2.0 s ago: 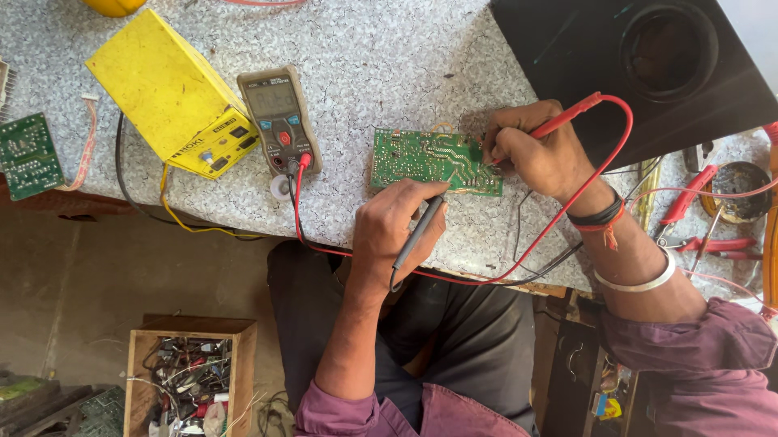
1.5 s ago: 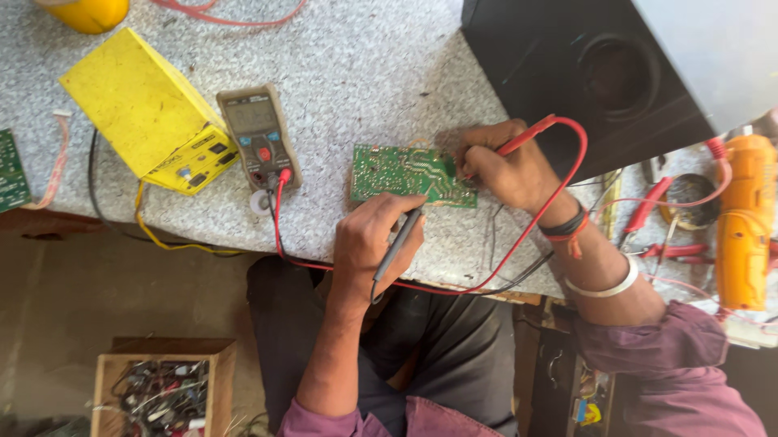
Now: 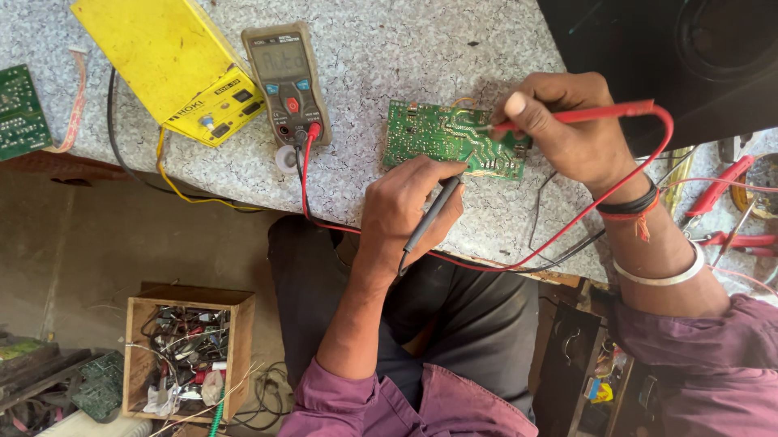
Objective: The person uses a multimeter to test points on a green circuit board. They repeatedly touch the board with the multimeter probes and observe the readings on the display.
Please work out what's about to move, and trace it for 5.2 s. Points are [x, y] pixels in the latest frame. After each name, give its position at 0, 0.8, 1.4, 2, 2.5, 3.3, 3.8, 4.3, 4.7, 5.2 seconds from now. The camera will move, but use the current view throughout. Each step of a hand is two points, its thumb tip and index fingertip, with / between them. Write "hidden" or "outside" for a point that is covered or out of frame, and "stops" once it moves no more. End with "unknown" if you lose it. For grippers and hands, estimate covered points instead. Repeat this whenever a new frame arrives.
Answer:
red multimeter probe: [571, 117] [565, 121] [561, 126] [559, 130] [561, 129] stops
left hand: [460, 188]/[458, 165] [460, 186]/[460, 165] [467, 199]/[469, 177] stops
right hand: [511, 101]/[502, 120] [499, 111]/[507, 149] [494, 121]/[505, 153] [492, 125]/[503, 157] [493, 122]/[504, 155] [494, 121]/[506, 154] stops

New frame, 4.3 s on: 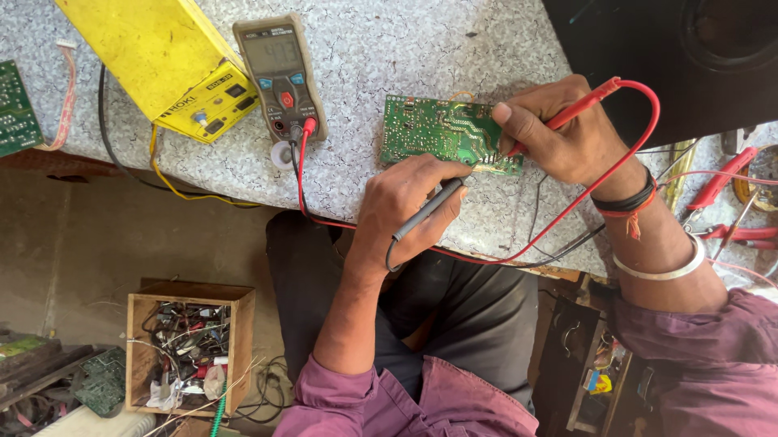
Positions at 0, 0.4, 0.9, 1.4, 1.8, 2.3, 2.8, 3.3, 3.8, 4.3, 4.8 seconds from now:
red multimeter probe: [564, 118] [564, 117] [564, 116] [564, 118] [563, 119] [571, 114] [572, 114] [570, 118] [558, 132] [552, 127] [549, 128]
left hand: [467, 191]/[464, 170] [468, 192]/[465, 171] [466, 192]/[464, 170] [467, 193]/[465, 171] [466, 193]/[465, 171] [464, 194]/[463, 173] [457, 186]/[456, 164] [457, 187]/[454, 168] [449, 176]/[440, 160] [449, 179]/[442, 163] unknown
right hand: [496, 110]/[510, 144] [496, 110]/[509, 146] [497, 111]/[508, 145] [495, 111]/[506, 146] [494, 113]/[506, 144] [503, 98]/[509, 135] [503, 94]/[507, 124] [501, 98]/[504, 116] [484, 135]/[498, 140] [480, 131]/[489, 128] [478, 133]/[488, 126]

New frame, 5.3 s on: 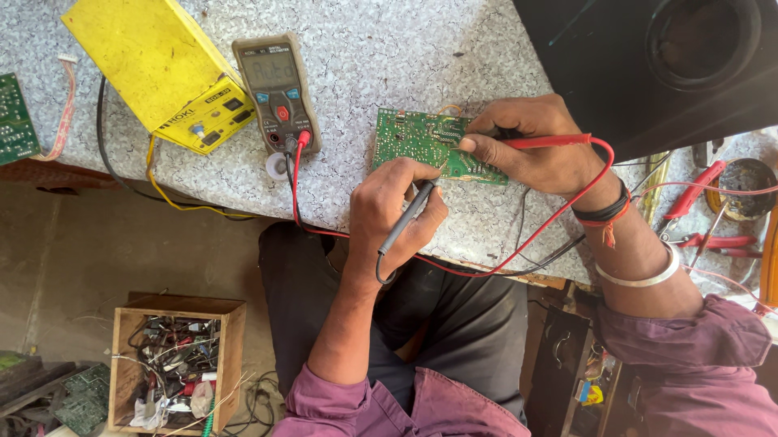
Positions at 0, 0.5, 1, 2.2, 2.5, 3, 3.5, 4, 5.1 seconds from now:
red multimeter probe: [532, 143] [528, 145] [495, 150] [493, 148] [494, 148] [497, 149] [498, 149] hidden [502, 127]
dark grey multimeter probe: [406, 217] [407, 217] [376, 218] [374, 217] [376, 217] [380, 217] [383, 217] [384, 217] [392, 214]
left hand: [439, 191]/[431, 175] [436, 191]/[429, 176] [410, 192]/[406, 176] [415, 191]/[404, 176] [415, 192]/[405, 175] [419, 192]/[409, 175] [421, 191]/[411, 174] [422, 191]/[412, 174] [424, 182]/[416, 164]
right hand: [464, 148]/[474, 141] [463, 151]/[473, 144] [440, 157]/[451, 150] stops

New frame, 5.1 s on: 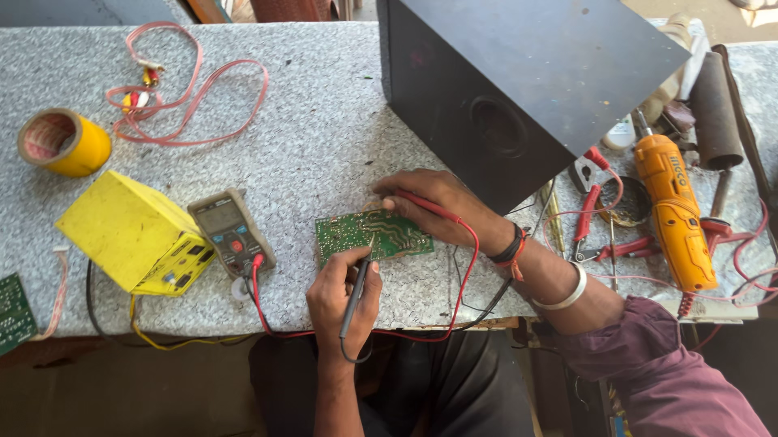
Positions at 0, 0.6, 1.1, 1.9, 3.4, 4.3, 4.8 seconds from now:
red multimeter probe: [421, 203] [440, 213] [445, 196] [449, 219] [448, 221] stops
dark grey multimeter probe: [355, 297] [317, 275] [323, 269] [327, 270] stops
left hand: [375, 263]/[364, 249] [346, 250]/[338, 239] [356, 246]/[352, 238] [363, 248]/[356, 236] stops
right hand: [384, 208]/[377, 191] [402, 215]/[389, 197] [408, 195]/[393, 178] [413, 242]/[416, 232] [411, 244]/[417, 234] [406, 241]/[408, 231] [406, 242]/[408, 232]

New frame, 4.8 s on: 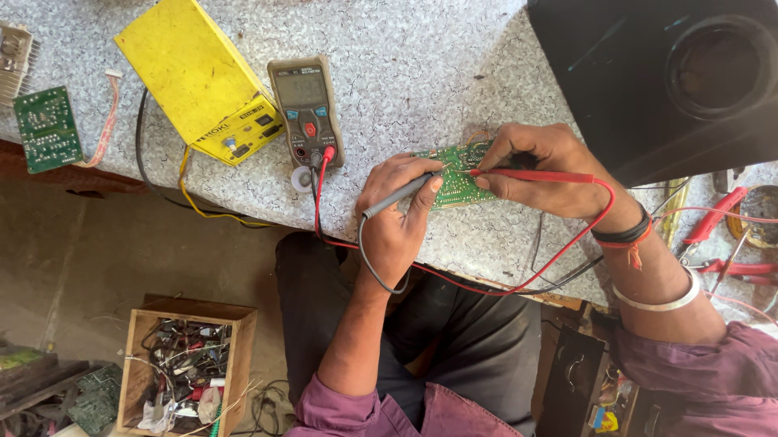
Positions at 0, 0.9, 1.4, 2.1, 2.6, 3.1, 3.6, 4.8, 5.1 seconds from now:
red multimeter probe: [535, 176] [537, 179] [536, 179] [530, 174] [562, 165] [558, 169] [552, 169] [542, 171] [542, 171]
right hand: [483, 188]/[490, 178] [487, 200]/[491, 187] [486, 201]/[492, 186] [481, 184]/[487, 171] [499, 175]/[515, 168] [496, 190]/[510, 175] [490, 184]/[508, 172] [484, 185]/[503, 173] [484, 186]/[501, 173]

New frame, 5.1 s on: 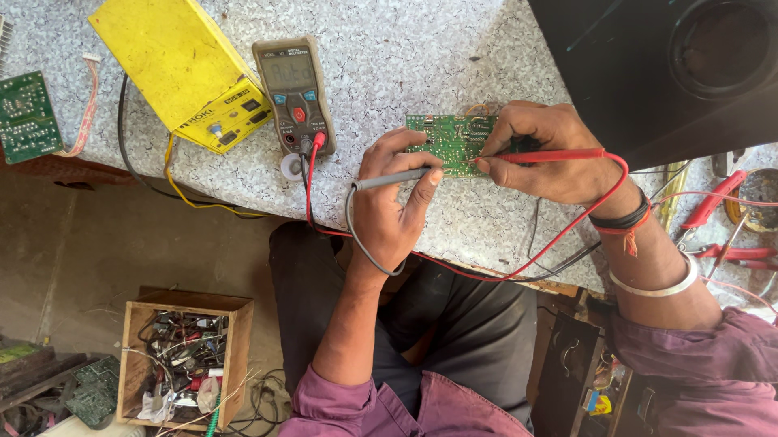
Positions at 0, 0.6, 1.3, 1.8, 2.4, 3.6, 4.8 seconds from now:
green circuit board: [468, 146] [468, 146] [469, 146] [469, 147] [469, 147] [470, 151] [451, 158]
red multimeter probe: [540, 157] [536, 157] [535, 159] [535, 159] [531, 161] [521, 143] [494, 152]
dark grey multimeter probe: [394, 178] [395, 179] [394, 180] [391, 178] [388, 178] [378, 184] [375, 198]
left hand: [442, 172]/[435, 162] [443, 173]/[435, 163] [443, 175]/[436, 164] [441, 173]/[434, 162] [438, 171]/[431, 163] [422, 163]/[417, 151] [420, 173]/[405, 158]
right hand: [480, 172]/[498, 159] [479, 172]/[496, 159] [478, 174]/[495, 161] [479, 177]/[494, 162] [476, 177]/[493, 164] [476, 145]/[479, 105] [470, 157]/[471, 126]

